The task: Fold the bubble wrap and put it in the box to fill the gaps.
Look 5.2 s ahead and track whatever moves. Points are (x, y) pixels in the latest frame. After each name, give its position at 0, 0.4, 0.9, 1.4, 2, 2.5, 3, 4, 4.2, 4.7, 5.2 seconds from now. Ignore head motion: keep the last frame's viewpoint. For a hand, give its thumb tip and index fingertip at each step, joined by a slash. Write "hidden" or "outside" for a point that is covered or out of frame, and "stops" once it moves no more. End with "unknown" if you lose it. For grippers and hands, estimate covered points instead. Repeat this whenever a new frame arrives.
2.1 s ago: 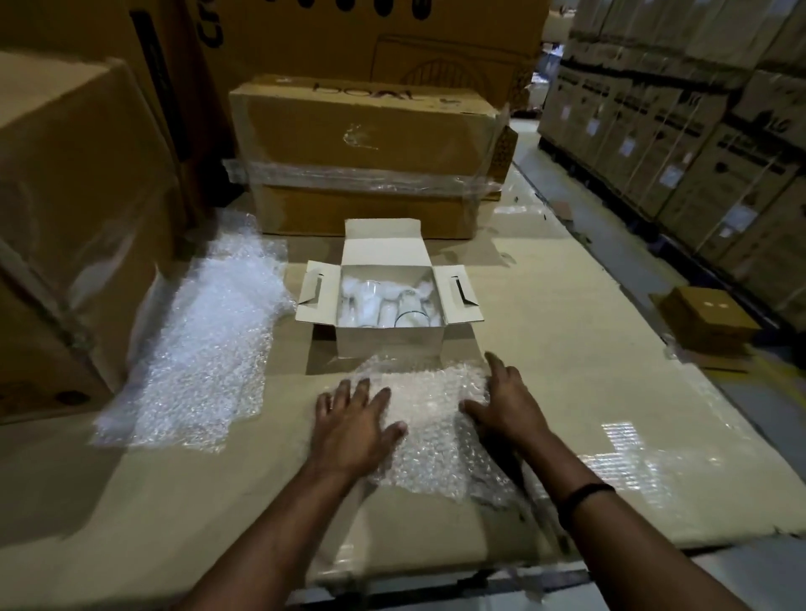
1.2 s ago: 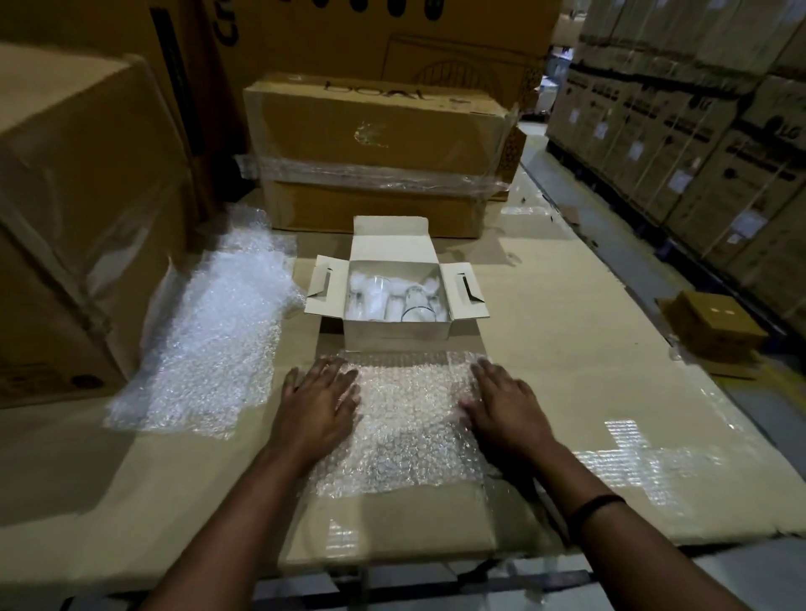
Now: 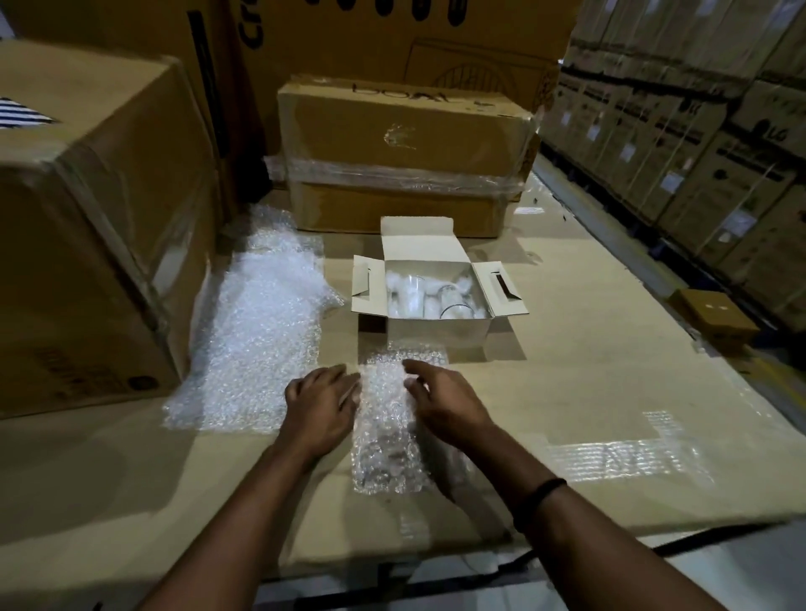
clear bubble wrap sheet: (397, 422) (401, 421) (427, 421) (462, 406) (435, 395) (430, 396) (435, 401) (481, 289) (478, 290) stops
left hand: (357, 392)/(357, 372) (388, 412)/(387, 385) (405, 393)/(399, 372) (419, 372)/(422, 345) (392, 403)/(414, 376) (417, 406)/(417, 384) (414, 401)/(412, 362) (469, 314)/(479, 303) (481, 313)/(485, 307) (491, 311)/(485, 316) (484, 308)/(485, 311)
right hand: (403, 379)/(403, 355) (412, 422)/(426, 381) (473, 402)/(468, 400) (487, 381)/(479, 344) (482, 434)/(479, 420) (459, 420)/(450, 384) (466, 425)/(471, 383) (496, 260)/(483, 260) (482, 270)/(470, 269) (473, 295)/(468, 282) (479, 292)/(468, 291)

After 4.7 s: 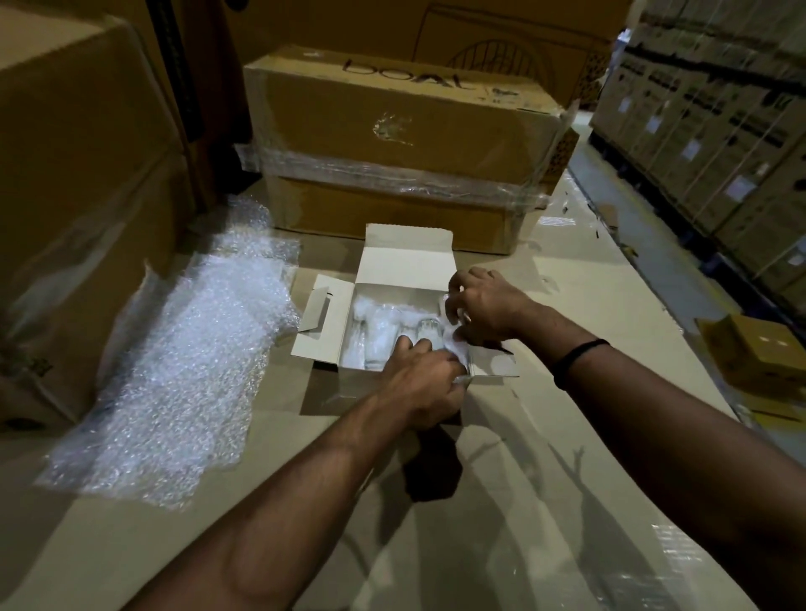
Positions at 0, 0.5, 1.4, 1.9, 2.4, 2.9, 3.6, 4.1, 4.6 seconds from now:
clear bubble wrap sheet: (456, 345) (454, 340) (455, 352) (456, 342) (455, 342) (450, 336) (453, 343) (439, 352) (449, 333)
left hand: (466, 373)/(463, 372) (457, 369)/(463, 366) (454, 367)/(446, 364) (453, 383)/(454, 381) (469, 385)/(457, 386) (451, 388)/(444, 386) (446, 381)/(438, 375) (418, 387)/(405, 369) (205, 410)/(204, 418)
right hand: (454, 340)/(451, 321) (462, 336)/(452, 331) (455, 358)/(452, 340) (463, 340)/(457, 335) (463, 326)/(465, 324) (457, 360)/(451, 343) (453, 324)/(436, 308) (414, 340)/(414, 332) (309, 404)/(320, 403)

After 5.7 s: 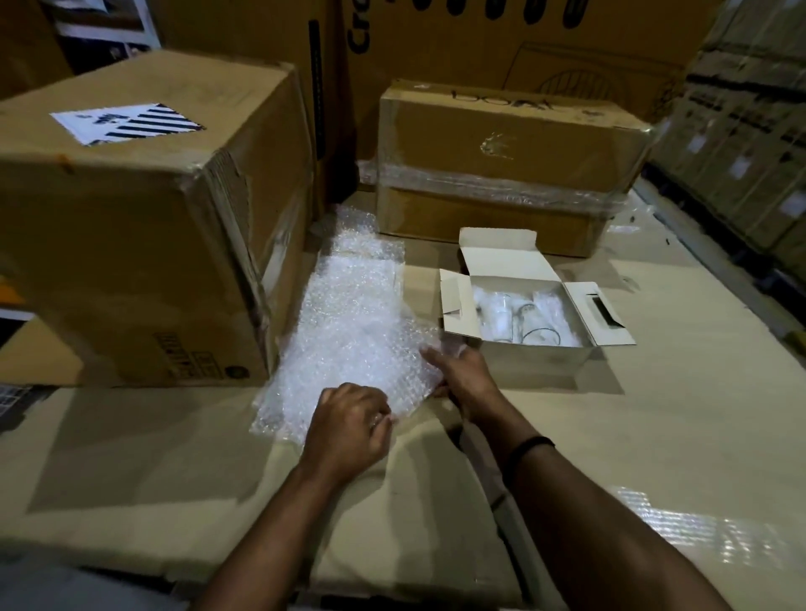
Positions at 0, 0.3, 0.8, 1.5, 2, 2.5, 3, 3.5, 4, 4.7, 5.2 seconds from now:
clear bubble wrap sheet: (371, 363) (377, 378) (372, 387) (532, 447) (609, 480) (601, 481) (599, 449) (551, 456) (547, 450) (595, 454) (567, 432)
left hand: (392, 419)/(386, 421) (412, 419)/(401, 389) (428, 455)/(428, 450) (442, 407)/(460, 407) (561, 478)/(554, 438) (571, 466)/(557, 426) (559, 461)/(536, 412) (514, 442)/(504, 412) (536, 452)/(525, 418) (555, 442)/(554, 410) (534, 427)/(554, 390)
right hand: (417, 347)/(423, 353) (432, 369)/(424, 368) (428, 371)/(418, 363) (629, 402)/(606, 408) (685, 420)/(663, 409) (670, 434)/(650, 408) (694, 420)/(671, 367) (538, 413)/(536, 371) (553, 447)/(560, 404) (638, 432)/(631, 409) (593, 483)/(584, 457)

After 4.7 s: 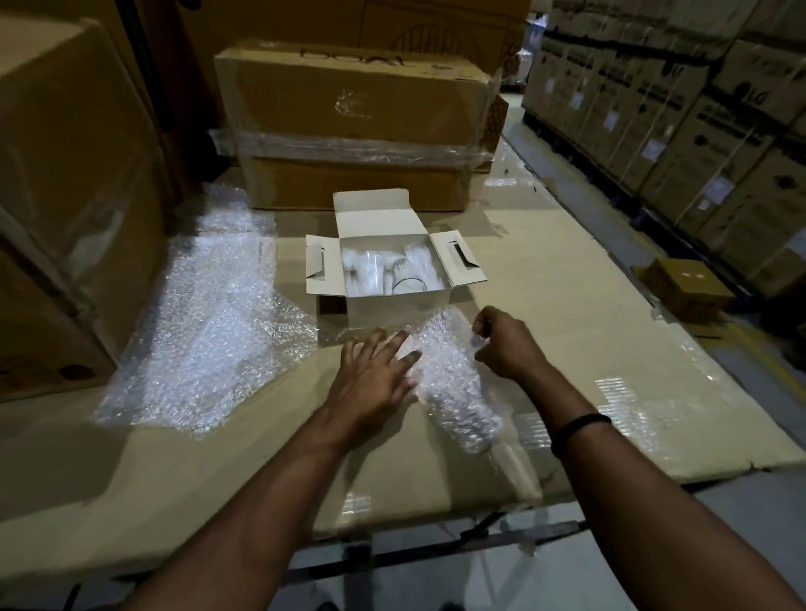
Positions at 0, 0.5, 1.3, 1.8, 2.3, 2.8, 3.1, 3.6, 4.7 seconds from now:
clear bubble wrap sheet: (450, 380) (425, 366) (438, 381) (408, 345) (371, 263) (354, 261) (354, 269) stops
left hand: (414, 377)/(417, 350) (401, 369)/(416, 333) (414, 386)/(419, 344) (373, 340)/(369, 330) (362, 292)/(361, 270) (360, 280)/(363, 266) (378, 284)/(357, 302) (394, 273)/(364, 306) (367, 312)/(357, 300)
right hand: (486, 354)/(478, 336) (447, 406)/(440, 385) (462, 407)/(464, 364) (443, 347)/(438, 335) (370, 229)/(370, 215) (356, 244)/(352, 244) (369, 231)/(345, 245) (365, 229)/(346, 249) (359, 233)/(337, 242)

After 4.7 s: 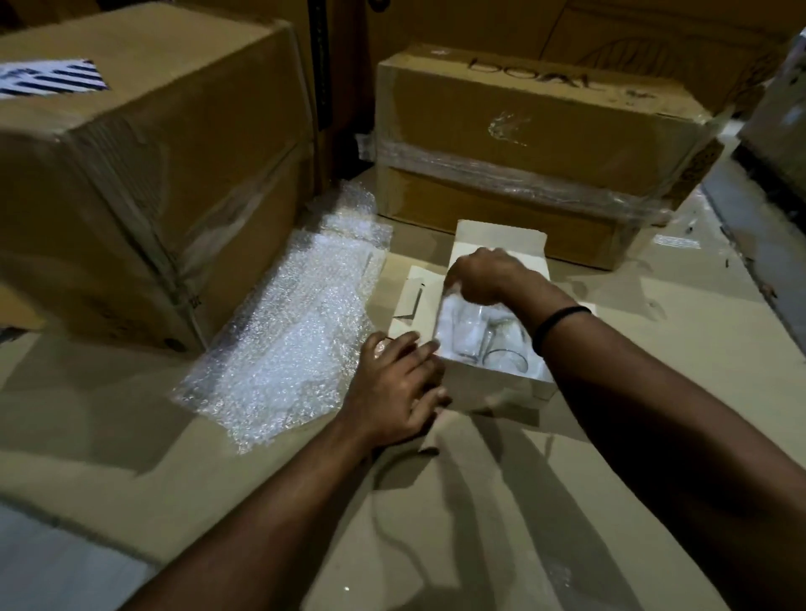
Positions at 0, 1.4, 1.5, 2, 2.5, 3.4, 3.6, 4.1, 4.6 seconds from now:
clear bubble wrap sheet: (292, 368) (424, 481) (445, 482) (480, 500) (439, 489) (438, 489) (441, 487) (433, 432) (439, 457)
left hand: (444, 385)/(439, 362) (370, 386)/(375, 387) (387, 392)/(392, 382) (446, 470)/(451, 422) (406, 447)/(411, 429) (406, 459)/(413, 440) (407, 464)/(415, 442) (399, 454)/(419, 439) (405, 458)/(419, 441)
right hand: (467, 282)/(442, 283) (511, 510)/(506, 508) (538, 520)/(532, 508) (565, 489)/(572, 475) (450, 474)/(459, 448) (462, 491)/(509, 483) (468, 498)/(490, 492) (438, 492)/(442, 476) (455, 493)/(475, 472)

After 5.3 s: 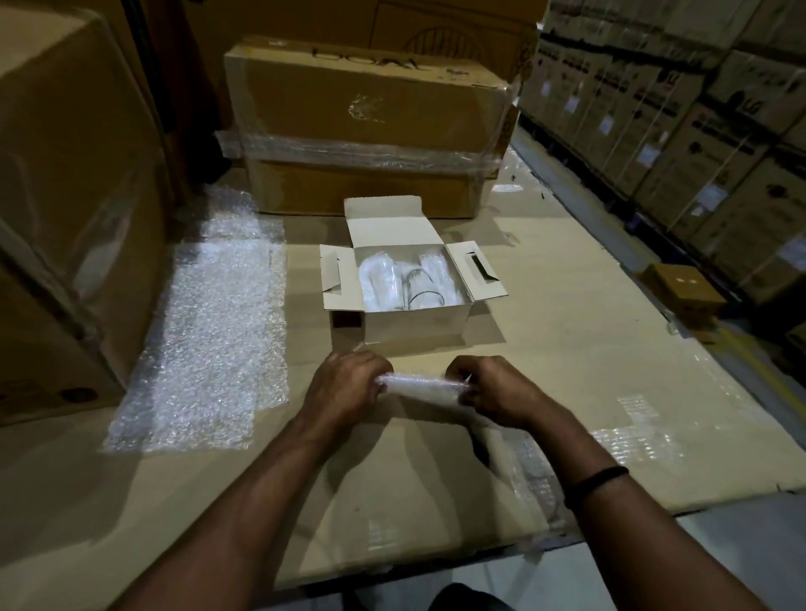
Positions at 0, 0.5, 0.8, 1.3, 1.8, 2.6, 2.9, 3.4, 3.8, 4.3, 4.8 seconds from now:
clear bubble wrap sheet: (423, 385) (435, 288) (417, 272) (413, 276) (415, 283) stops
left hand: (382, 381)/(391, 378) (393, 320)/(402, 308) (378, 305)/(405, 288) (404, 298)/(413, 285) (403, 293)/(409, 274) (410, 284)/(401, 282) (404, 285)/(404, 284) (406, 298)/(417, 297) (406, 299)/(408, 315) (411, 294)/(405, 308) (422, 296)/(406, 320)
right hand: (465, 399)/(451, 382) (471, 264)/(462, 260) (434, 237)/(419, 234) (414, 248)/(409, 246) (419, 257)/(411, 255) (416, 268)/(413, 266) (405, 275)/(408, 261) (423, 268)/(408, 270) (435, 271)/(405, 281) (427, 266)/(404, 268) (430, 267)/(404, 282)

